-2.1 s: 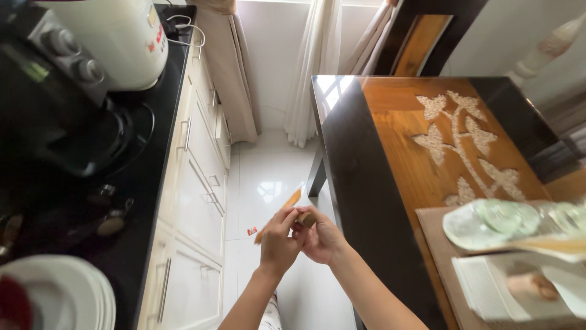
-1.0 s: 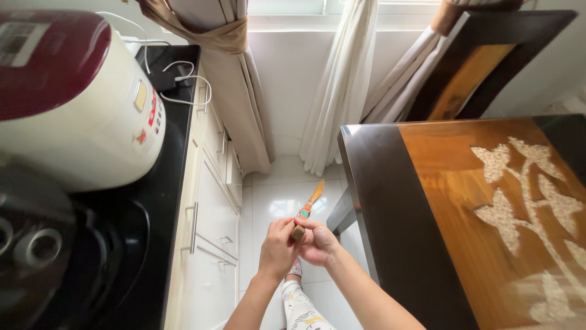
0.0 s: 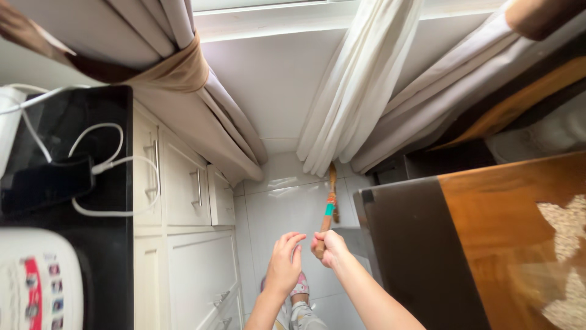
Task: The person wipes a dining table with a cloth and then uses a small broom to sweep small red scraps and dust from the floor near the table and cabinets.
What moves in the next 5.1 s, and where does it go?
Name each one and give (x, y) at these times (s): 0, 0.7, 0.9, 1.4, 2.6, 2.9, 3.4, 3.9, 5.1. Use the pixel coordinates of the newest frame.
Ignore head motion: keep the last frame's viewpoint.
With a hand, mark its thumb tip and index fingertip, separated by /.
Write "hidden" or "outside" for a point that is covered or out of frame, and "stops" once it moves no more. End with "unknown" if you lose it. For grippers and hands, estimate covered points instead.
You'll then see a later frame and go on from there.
small straw broom with teal band: (330, 207) (347, 180) (341, 178) (317, 172) (293, 207) (325, 191) (347, 206) (276, 231) (269, 185)
left hand: (299, 248)/(304, 238) (284, 192)/(289, 186) (281, 191)/(286, 185) (279, 195)/(283, 190) (281, 239)/(286, 231) (279, 237)/(285, 231) (272, 245)/(277, 238) (270, 246)/(268, 232) (246, 241)/(245, 230)
right hand: (316, 233)/(316, 235) (325, 197)/(325, 198) (321, 194)/(321, 195) (305, 203)/(311, 200) (308, 235)/(305, 233) (323, 227)/(324, 222) (336, 229)/(334, 228) (285, 252)/(284, 255) (267, 217)/(271, 215)

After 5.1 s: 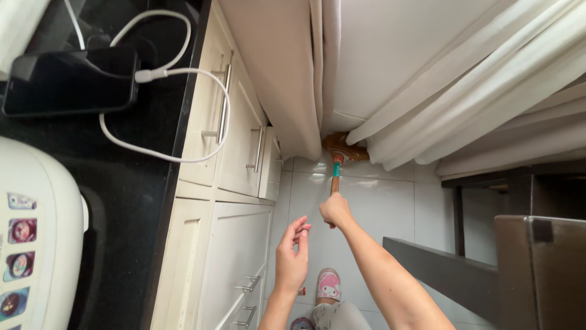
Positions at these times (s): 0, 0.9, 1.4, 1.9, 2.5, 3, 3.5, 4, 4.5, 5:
small straw broom with teal band: (337, 168) (319, 187) (308, 221) (328, 292) (369, 238) (308, 316) outside outside outside outside
left hand: (304, 233)/(305, 219) (308, 251)/(309, 237) (315, 283)/(319, 267) (295, 318)/(296, 298) outside/(279, 318) outside outside outside outside outside
right hand: (326, 206)/(330, 204) (338, 246)/(337, 218) (342, 268)/(333, 245) (388, 323)/(369, 298) (380, 278)/(384, 269) outside outside outside outside outside

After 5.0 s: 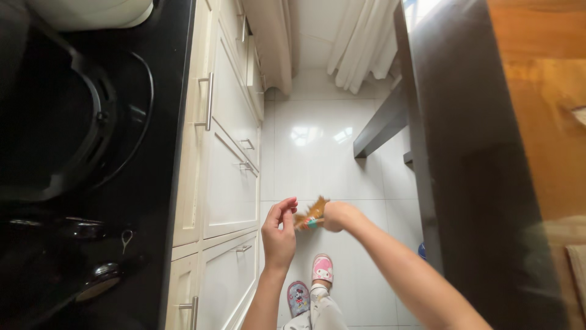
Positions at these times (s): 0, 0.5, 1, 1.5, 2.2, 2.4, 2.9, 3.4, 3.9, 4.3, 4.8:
small straw broom with teal band: (311, 222) (358, 187) (363, 203) (330, 285) (328, 259) (310, 268) outside outside outside (328, 318) outside
red and white candy wrapper: (302, 230) (302, 230) (302, 230) (302, 230) (302, 230) (302, 230) (302, 276) outside (305, 323) stops
left hand: (288, 211)/(295, 200) (314, 220)/(321, 210) (305, 250)/(312, 240) outside/(303, 320) outside outside outside outside outside outside outside
right hand: (324, 225)/(332, 222) (372, 197)/(377, 196) (372, 227)/(368, 210) (337, 296)/(342, 299) (340, 281)/(346, 277) (322, 295)/(325, 285) outside outside outside outside outside

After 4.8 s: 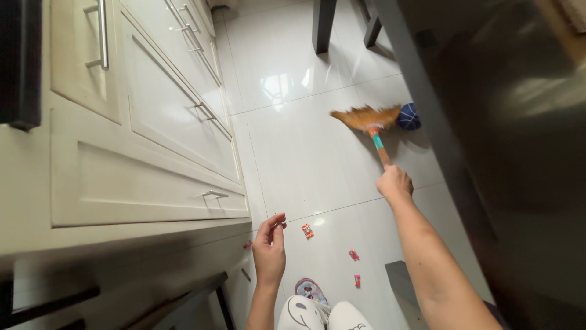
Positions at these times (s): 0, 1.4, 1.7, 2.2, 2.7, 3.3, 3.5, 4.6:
small straw broom with teal band: (377, 140) (393, 266) (375, 307) (353, 280) (277, 295) outside outside outside
small pink and white wrapper scrap: (247, 246) (247, 246) (247, 246) (247, 246) (247, 246) (247, 246) (247, 246) outside
small dark stick-like scrap: (245, 274) (245, 274) (245, 274) (245, 274) (245, 274) (245, 274) (245, 274) outside
left hand: (279, 226)/(283, 216) outside outside outside outside outside outside outside
right hand: (385, 179)/(386, 165) (407, 317)/(408, 305) outside (388, 315)/(388, 316) outside/(299, 328) outside outside outside

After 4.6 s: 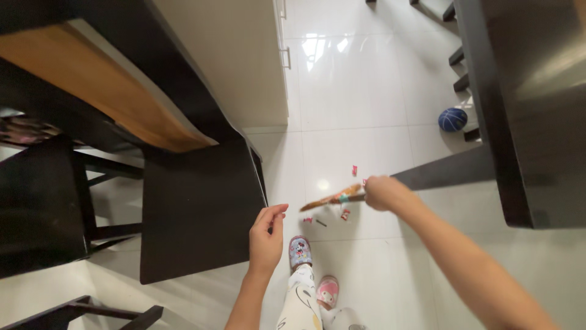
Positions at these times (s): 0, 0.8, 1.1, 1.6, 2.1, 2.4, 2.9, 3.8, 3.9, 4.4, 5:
small straw broom with teal band: (342, 198) (286, 144) (312, 138) (367, 182) (417, 267) (404, 266) (340, 250) (485, 322) (473, 323) (407, 328) (361, 325)
small pink-red wrapper scrap: (354, 171) (354, 171) (354, 171) (354, 171) (354, 171) (354, 171) (354, 171) (523, 323) (461, 255) stops
small pink-red wrapper scrap: (364, 182) (364, 182) (364, 182) (364, 182) (364, 182) (364, 182) (364, 182) (492, 270) (481, 256) stops
small dark stick-like scrap: (320, 223) (317, 249) stops
left hand: (279, 216)/(286, 207) (273, 185)/(279, 178) (283, 166)/(290, 160) (331, 198)/(338, 192) (370, 290)/(379, 283) (372, 308)/(379, 300) (343, 304)/(351, 296) (382, 329)/(389, 323) outside outside outside
right hand: (374, 196)/(374, 195) (305, 158)/(304, 158) (339, 151)/(337, 151) (388, 214)/(387, 208) (445, 304)/(436, 291) (428, 317)/(422, 301) (360, 287)/(355, 274) outside outside outside outside

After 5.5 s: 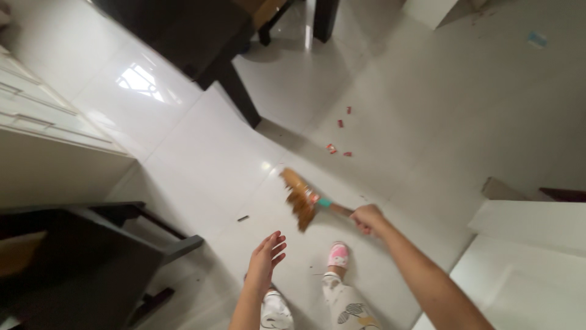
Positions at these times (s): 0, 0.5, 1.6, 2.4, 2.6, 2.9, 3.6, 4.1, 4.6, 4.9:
small straw broom with teal band: (323, 202) (414, 146) (307, 127) (382, 57) (341, 58) (301, 77) (435, 30) outside (412, 1) (445, 12)
red and white candy wrapper: (331, 148) (385, 106) (421, 115) stops
small pink and white wrapper scrap: (348, 154) (394, 122) (408, 116) (408, 116) (408, 116) (408, 116) (408, 116) (408, 116) (408, 116) hidden
left hand: (273, 236)/(280, 233) (318, 200)/(321, 194) (279, 119)/(283, 110) (291, 65)/(298, 61) (287, 61)/(291, 60) (289, 58)/(292, 58) outside outside outside outside
right hand: (352, 215)/(355, 220) (430, 177)/(429, 173) (336, 142)/(331, 142) (398, 87)/(396, 86) (367, 84)/(360, 81) (322, 89)/(319, 90) (453, 46)/(450, 47) (462, 28)/(464, 29) (417, 22)/(413, 24) (452, 32)/(448, 35)

